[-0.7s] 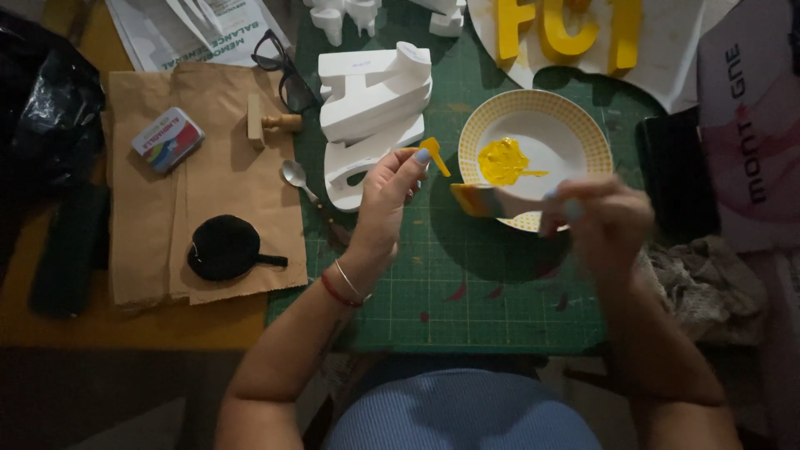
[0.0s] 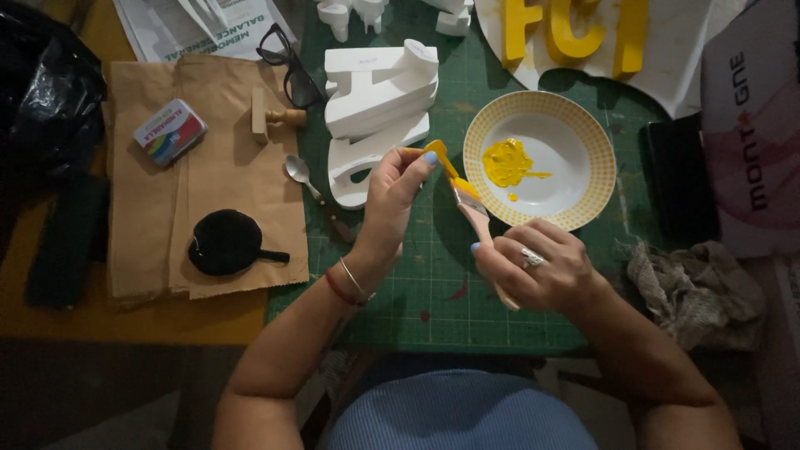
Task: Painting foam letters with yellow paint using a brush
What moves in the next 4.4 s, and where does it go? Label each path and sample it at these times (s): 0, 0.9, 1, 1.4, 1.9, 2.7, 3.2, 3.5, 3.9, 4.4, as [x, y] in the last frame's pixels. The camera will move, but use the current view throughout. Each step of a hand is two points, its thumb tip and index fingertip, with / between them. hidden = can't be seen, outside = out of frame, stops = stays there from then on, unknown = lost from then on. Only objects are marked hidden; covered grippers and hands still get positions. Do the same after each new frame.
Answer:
wooden-handled flat paintbrush: [481, 229] [494, 218] [534, 200] [556, 165] [556, 166] [777, 65] [680, 14] [644, 30] [631, 32] [628, 33]
small yellow foam letter: [439, 151] [443, 153] [448, 156] [466, 170] [466, 172] [538, 83] [567, 33] [562, 44] [555, 46] [555, 47]
left hand: [427, 159]/[428, 152] [441, 165]/[436, 156] [443, 167]/[440, 158] [458, 181]/[458, 175] [459, 184]/[461, 178] [531, 93]/[528, 87] [570, 28]/[549, 41] [569, 35]/[549, 37] [559, 38]/[543, 32] [560, 30]/[544, 25]
right hand: [490, 260]/[474, 250] [514, 246]/[510, 241] [561, 220]/[546, 229] [619, 138]/[593, 141] [609, 139]/[586, 144] outside outside/[703, 5] [675, 2]/[656, 22] [660, 3]/[639, 23] [654, 8]/[634, 27]

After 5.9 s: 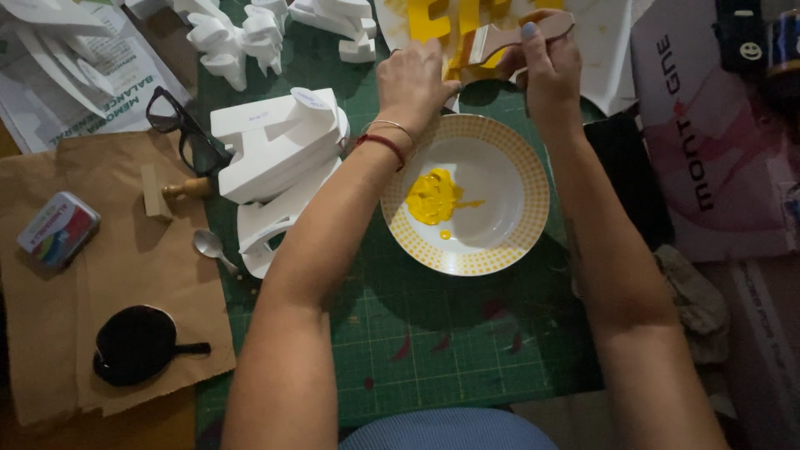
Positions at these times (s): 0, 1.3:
wooden-handled flat paintbrush: [514, 37] [543, 18]
right hand: [530, 26]/[521, 28] [555, 15]/[545, 22]

